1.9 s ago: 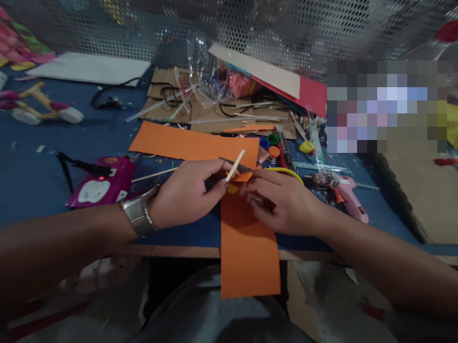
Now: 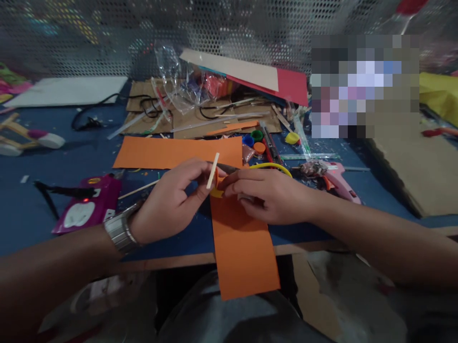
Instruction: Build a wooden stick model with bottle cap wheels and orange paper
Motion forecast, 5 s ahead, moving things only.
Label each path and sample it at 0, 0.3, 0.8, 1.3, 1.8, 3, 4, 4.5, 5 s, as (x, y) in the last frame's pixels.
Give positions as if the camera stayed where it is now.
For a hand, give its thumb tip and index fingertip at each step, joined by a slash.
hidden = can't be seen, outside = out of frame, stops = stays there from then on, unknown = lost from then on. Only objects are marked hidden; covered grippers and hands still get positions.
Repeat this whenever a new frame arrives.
wooden stick scooter model with bottle cap wheels: (215, 182) (214, 185) (214, 184) (213, 184) (211, 186) (214, 188) (212, 190) (213, 195) (212, 196)
small orange paper strip: (220, 179) (220, 181) (218, 180) (220, 183) (217, 184) (223, 184) (222, 185) (226, 192) (225, 193)
left hand: (215, 180)/(221, 183) (215, 182)/(222, 184) (216, 181)/(222, 181) (214, 183)/(220, 180) (209, 189)/(222, 182) (212, 200)/(213, 197) (212, 196)/(216, 192) (214, 199)/(212, 198) (216, 198)/(213, 196)
right hand: (244, 197)/(226, 201) (244, 199)/(218, 186) (244, 200)/(217, 186) (243, 199)/(214, 178) (243, 200)/(213, 182) (238, 200)/(216, 195) (239, 206)/(220, 200) (236, 207)/(235, 200) (236, 200)/(231, 198)

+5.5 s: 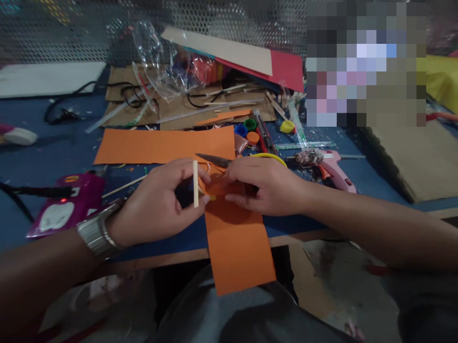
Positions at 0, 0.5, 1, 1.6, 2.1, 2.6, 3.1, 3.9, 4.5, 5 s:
small orange paper strip: (218, 187) (218, 186) (217, 185) (216, 187) (203, 185) (200, 184) (200, 183) (199, 185) (203, 189) (200, 187)
right hand: (227, 197)/(224, 193) (227, 194)/(225, 193) (226, 195)/(225, 192) (226, 196)/(225, 192) (226, 209)/(209, 199) (225, 215)/(199, 199) (224, 214)/(197, 199) (223, 211)/(197, 202) (231, 196)/(221, 200) (230, 203)/(206, 202)

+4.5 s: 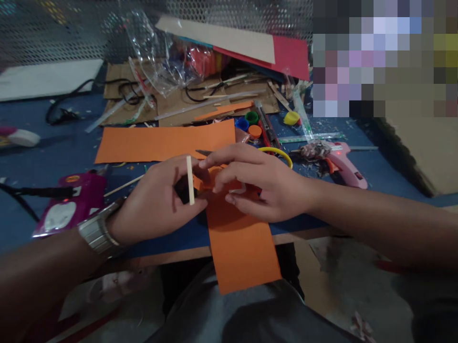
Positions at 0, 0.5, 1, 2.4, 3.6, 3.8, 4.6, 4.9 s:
wooden stick scooter model with bottle cap wheels: (192, 186) (193, 186) (203, 184) (207, 180) (203, 180) (201, 179) (203, 181) (205, 180)
small orange paper strip: (203, 187) (199, 184) (220, 183) (223, 181) stops
pink hot glue gun: (337, 158) (337, 158) hidden (437, 127) (250, 139) (247, 138) (247, 141) (259, 128)
left hand: (205, 192)/(207, 184) (205, 193)/(199, 190) (212, 191)/(205, 184) (211, 187)/(206, 183) (216, 186)/(212, 181) (215, 185)/(213, 178) (219, 189)/(216, 179) (218, 187)/(214, 180)
right hand: (231, 193)/(220, 198) (231, 200)/(204, 200) (251, 135)/(241, 131) (401, 135)/(385, 128) (239, 181)/(254, 160) (239, 175)/(250, 160) (237, 186)/(249, 161) (236, 152)/(254, 152)

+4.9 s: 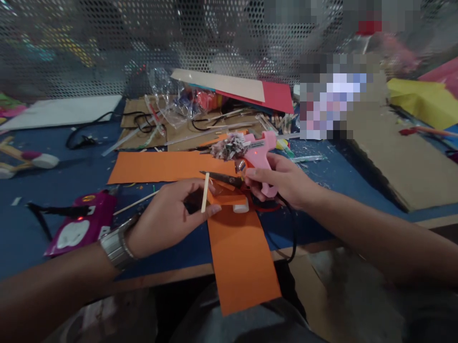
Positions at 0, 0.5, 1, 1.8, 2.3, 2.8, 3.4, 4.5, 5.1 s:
wooden stick scooter model with bottle cap wheels: (210, 198) (218, 200) (200, 203) (203, 196) (210, 203) (213, 200) (215, 197) (203, 194) (207, 194)
small orange paper strip: (228, 199) (230, 203) (223, 201) (212, 202) (219, 190) (236, 165) hidden hidden hidden
pink hot glue gun: (255, 156) (270, 148) (265, 156) (256, 161) (265, 155) (276, 139) (283, 137) (265, 167) (266, 166)
left hand: (221, 205)/(217, 198) (222, 208)/(217, 196) (225, 207)/(217, 194) (226, 208)/(215, 195) (215, 205)/(212, 175) unknown
right hand: (238, 175)/(252, 174) (257, 157)/(258, 164) (243, 169)/(247, 163) (224, 202)/(240, 193) (228, 189)/(243, 181) (238, 166)/(257, 160) (257, 137)/(261, 149) (242, 177)/(253, 185) (234, 181)/(251, 188)

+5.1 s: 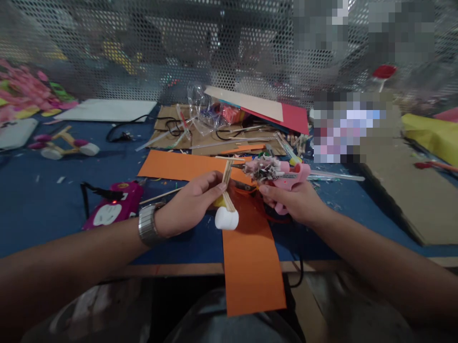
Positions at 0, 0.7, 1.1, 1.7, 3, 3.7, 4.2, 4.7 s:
left hand: (235, 185)/(232, 188) (238, 186)/(235, 193) (238, 187)/(236, 194) (238, 185)/(234, 192) (237, 185)/(233, 192) (235, 183)/(231, 190) (238, 184)/(231, 187) (234, 183)/(228, 179)
right hand: (255, 186)/(267, 196) (252, 190)/(270, 196) (252, 191)/(268, 194) (252, 191)/(270, 197) (251, 195)/(268, 195) (252, 192)/(263, 192) (250, 197)/(256, 195) unknown

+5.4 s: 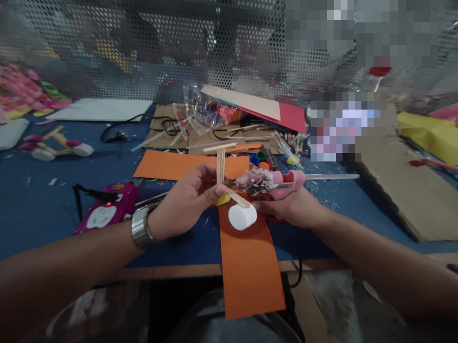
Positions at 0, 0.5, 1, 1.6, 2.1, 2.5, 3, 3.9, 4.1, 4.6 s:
wooden stick scooter model with bottle cap wheels: (228, 190) (226, 187) (222, 182) (218, 174) (223, 181) (225, 183) (226, 183) (228, 189) (227, 188) (229, 192)
pink hot glue gun: (276, 184) (279, 181) (279, 178) (279, 175) (281, 180) (279, 182) (280, 181) (286, 173) (281, 178) (289, 174)
left hand: (232, 184)/(225, 180) (230, 180)/(216, 175) (222, 169)/(211, 170) (218, 165)/(208, 163) (222, 171)/(213, 167) (223, 172)/(215, 168) (225, 174)/(215, 169) (229, 181)/(219, 176) (226, 177)/(217, 172) (230, 182)/(220, 176)
right hand: (246, 207)/(235, 186) (248, 204)/(245, 186) (279, 198)/(266, 191) (281, 194)/(265, 189) (254, 197)/(254, 197) (247, 205)/(265, 204) (246, 200)/(269, 203) (253, 189)/(265, 193) (251, 196)/(255, 190) (254, 189)/(270, 195)

